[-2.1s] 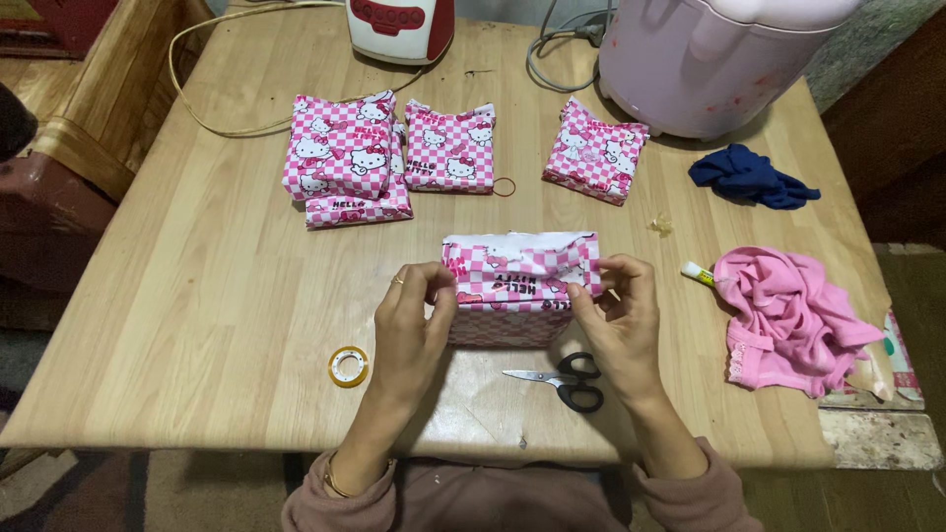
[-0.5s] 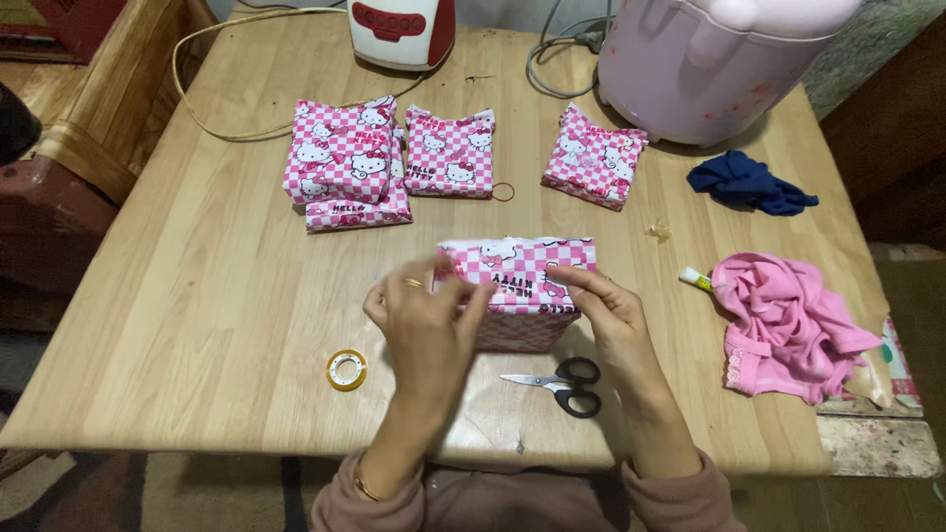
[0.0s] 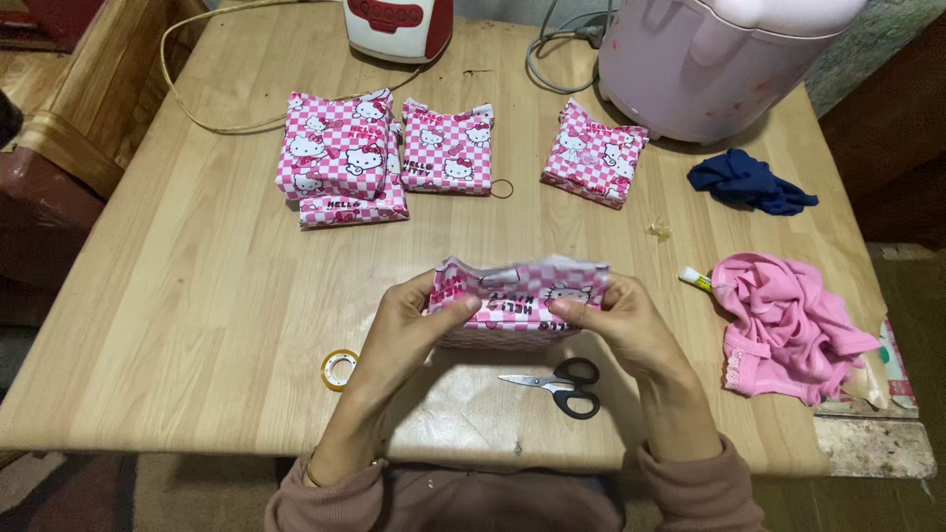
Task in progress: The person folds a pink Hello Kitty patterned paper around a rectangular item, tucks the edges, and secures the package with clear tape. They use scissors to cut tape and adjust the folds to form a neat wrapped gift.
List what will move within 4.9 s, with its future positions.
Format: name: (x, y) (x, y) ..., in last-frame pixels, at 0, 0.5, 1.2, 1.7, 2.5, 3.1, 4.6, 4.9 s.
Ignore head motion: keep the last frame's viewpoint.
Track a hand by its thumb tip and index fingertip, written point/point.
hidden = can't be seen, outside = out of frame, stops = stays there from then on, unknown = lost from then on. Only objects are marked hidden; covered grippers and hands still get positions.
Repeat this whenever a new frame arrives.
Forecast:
pink Hello Kitty package with pleated top: (514, 300) (514, 314) (516, 320) (523, 313) (514, 313) (509, 314) (524, 312) (501, 308)
left hand: (473, 303)/(481, 290) (444, 304)/(467, 294) (436, 312)/(453, 313) (441, 329)/(471, 284) (464, 321)/(474, 283) (451, 303)/(440, 291) (492, 305)/(492, 284) (544, 334)/(556, 297)
right hand: (558, 308)/(552, 285) (578, 305)/(562, 297) (576, 311)/(564, 317) (591, 323)/(565, 302) (570, 313)/(552, 276) (578, 303)/(584, 287) (575, 297)/(583, 276) (590, 287)/(597, 265)

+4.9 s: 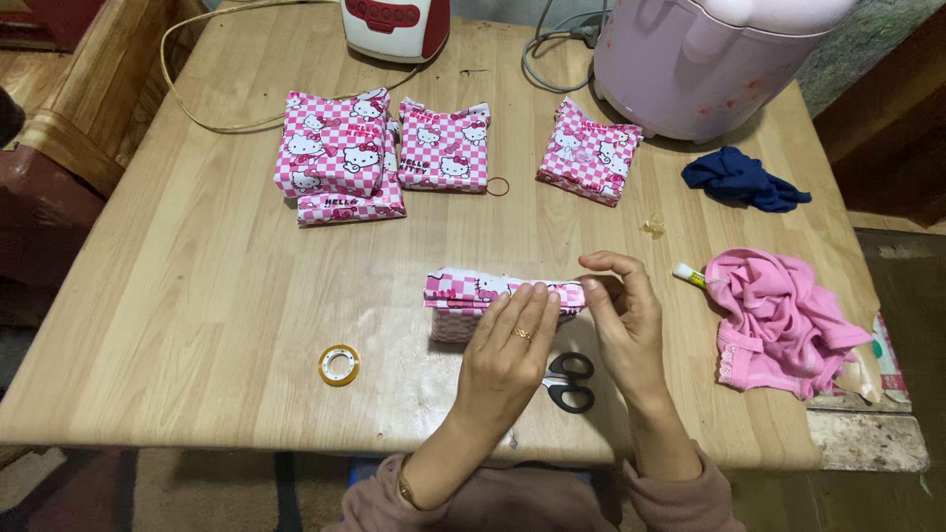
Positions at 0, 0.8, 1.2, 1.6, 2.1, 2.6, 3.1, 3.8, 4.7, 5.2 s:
pink Hello Kitty package with pleated top: (495, 304) (517, 305) (508, 309) (506, 307) (512, 286) (506, 285) (505, 280) (505, 279) (512, 278) (515, 281)
left hand: (538, 330)/(550, 293) (507, 326)/(506, 291) (486, 323)/(459, 283) (473, 335)/(422, 279) (499, 307)/(495, 279) (475, 311)/(494, 268) (492, 319)/(516, 278) (498, 312)/(519, 277) (498, 306)/(516, 258) (494, 304)/(515, 263)
right hand: (584, 283)/(590, 261) (542, 312)/(555, 283) (540, 315)/(547, 282) (543, 318)/(546, 291) (549, 315)/(591, 243) (567, 328)/(571, 279) (562, 291)/(541, 288) (508, 206)/(491, 190) (567, 260)/(547, 254) (581, 282)/(571, 240)

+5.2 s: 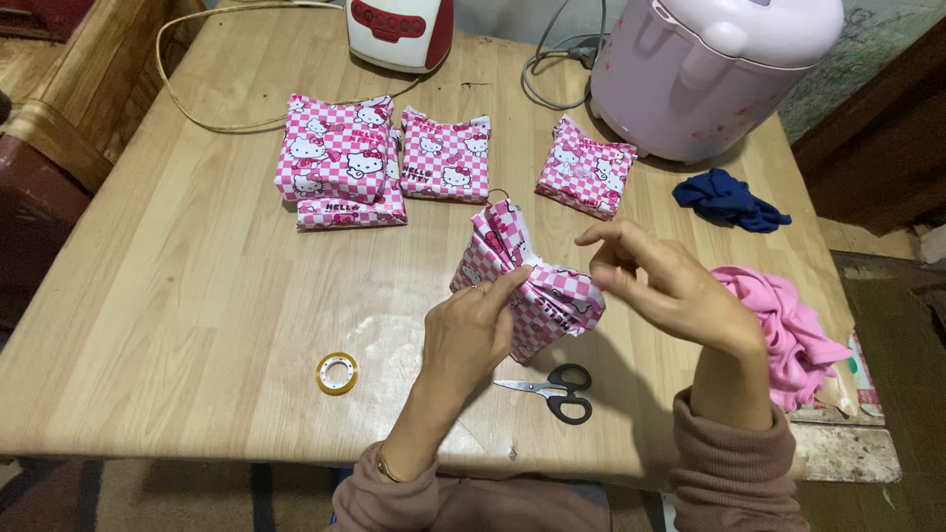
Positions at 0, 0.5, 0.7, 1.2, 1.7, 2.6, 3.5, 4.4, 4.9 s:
pink Hello Kitty package with pleated top: (523, 284) (523, 281) (524, 281) (523, 280) (520, 279) (528, 280) (525, 274) (525, 270) (529, 264)
yellowish roll of clear tape: (337, 372) (337, 372) (337, 372) (337, 372) (337, 372) (337, 372) (337, 372) (466, 340) (538, 323)
left hand: (501, 306)/(524, 266) (503, 306)/(524, 266) (503, 306)/(525, 265) (505, 305)/(525, 264) (504, 306)/(524, 262) (504, 308)/(526, 263) (507, 313)/(518, 255) (511, 305)/(519, 250) (532, 343)/(522, 249)
right hand: (592, 286)/(582, 245) (593, 315)/(597, 249) (604, 311)/(611, 262) (604, 309)/(612, 296) (600, 304)/(599, 288) (650, 288)/(660, 234) (555, 372)/(570, 368) (470, 389)/(458, 369) (543, 357)/(539, 337)

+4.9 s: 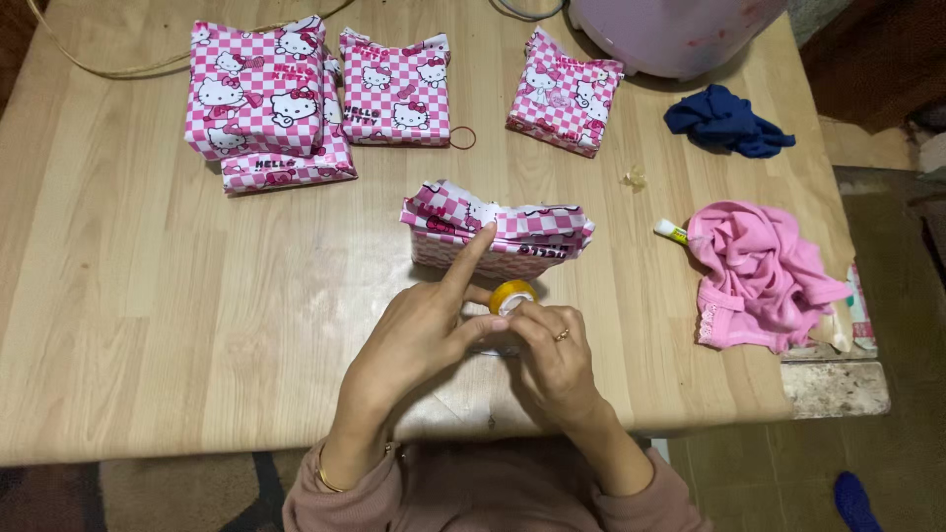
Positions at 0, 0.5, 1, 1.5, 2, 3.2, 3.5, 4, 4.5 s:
pink Hello Kitty package with pleated top: (495, 236) (487, 237) (488, 241) (465, 243) (481, 252) stops
yellowish roll of clear tape: (511, 300) (494, 313) (493, 318) (472, 302) (465, 269) (468, 275) (488, 294) (489, 287) (490, 271)
left hand: (504, 326)/(486, 220) (477, 321)/(478, 221) (479, 319)/(479, 223) (474, 292)/(483, 242) (476, 268)/(494, 272) (462, 303)/(469, 281) (503, 311)/(488, 298) (518, 307)/(490, 279) (511, 296)/(482, 271)
right hand: (520, 334)/(513, 316) (534, 325)/(501, 301) (530, 314)/(532, 301) (502, 270)/(487, 243) (485, 200)/(492, 208) (486, 220)/(494, 220) (485, 220)/(498, 223) (487, 209)/(500, 213) (480, 201)/(497, 202)

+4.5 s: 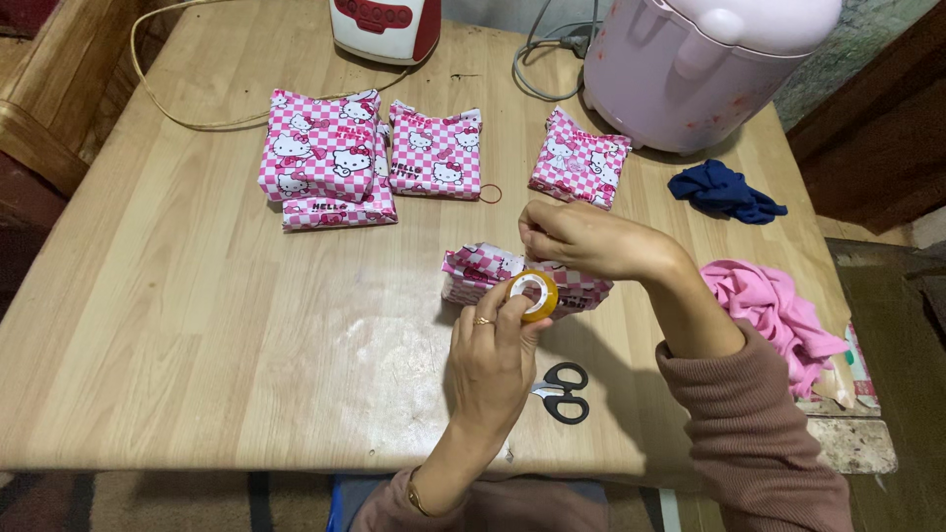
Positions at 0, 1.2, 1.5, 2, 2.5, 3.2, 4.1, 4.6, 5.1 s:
yellowish roll of clear tape: (534, 296) (525, 276) (522, 287) (526, 273) (527, 268) (520, 276) (513, 269) (514, 306) (516, 307)
left hand: (547, 321)/(523, 297) (535, 306)/(512, 275) (533, 313)/(511, 282) (530, 291)/(508, 275) (535, 284)/(513, 264) (523, 303)/(505, 277) (519, 290)/(507, 273) (528, 333)/(506, 312) (527, 335)/(505, 310)
right hand: (524, 237)/(536, 240) (588, 237)/(548, 213) (551, 248)/(542, 222) (533, 288)/(523, 260) (540, 292)/(531, 262) (541, 258)/(541, 235) (535, 295)/(532, 269) (535, 278)/(519, 265) (522, 268)/(525, 253)

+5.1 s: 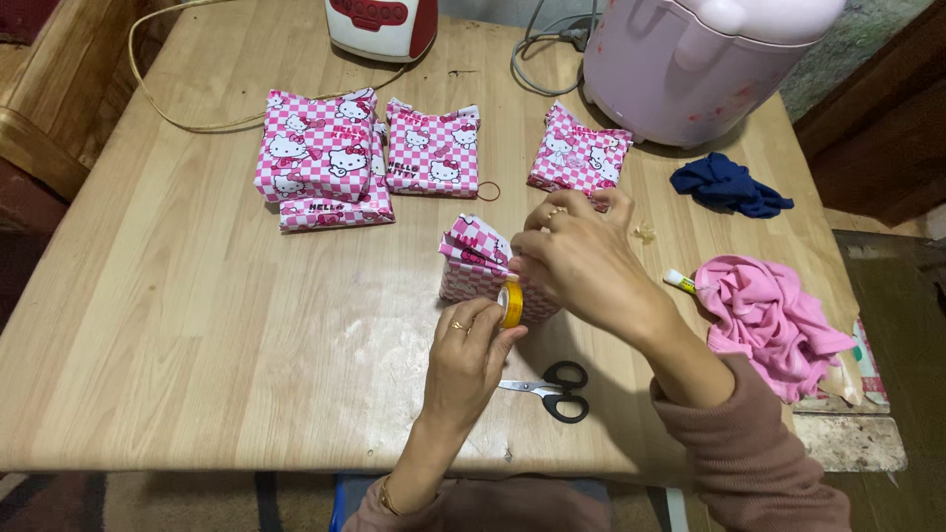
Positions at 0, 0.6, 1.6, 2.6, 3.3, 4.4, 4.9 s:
pink Hello Kitty package with pleated top: (510, 267) (511, 269) (507, 271) (522, 269) (522, 269) (494, 253) (505, 253)
yellowish roll of clear tape: (511, 304) (514, 301) (506, 303) (512, 308) (509, 309) (395, 297) (395, 297)
black-handled scissors: (547, 389) (547, 389) (547, 389) (606, 371) (563, 327) (621, 308) (621, 308)
left hand: (523, 333)/(500, 308) (528, 330)/(507, 304) (515, 325)/(512, 308) (506, 326)/(499, 333) (505, 327)/(500, 334) (466, 268)/(432, 229) (472, 269)/(446, 234)
right hand: (516, 265)/(519, 249) (523, 245)/(524, 241) (542, 278)/(548, 252) (603, 402)/(601, 352) (578, 341)/(564, 324) (483, 225)/(495, 196) (546, 257)/(566, 223)

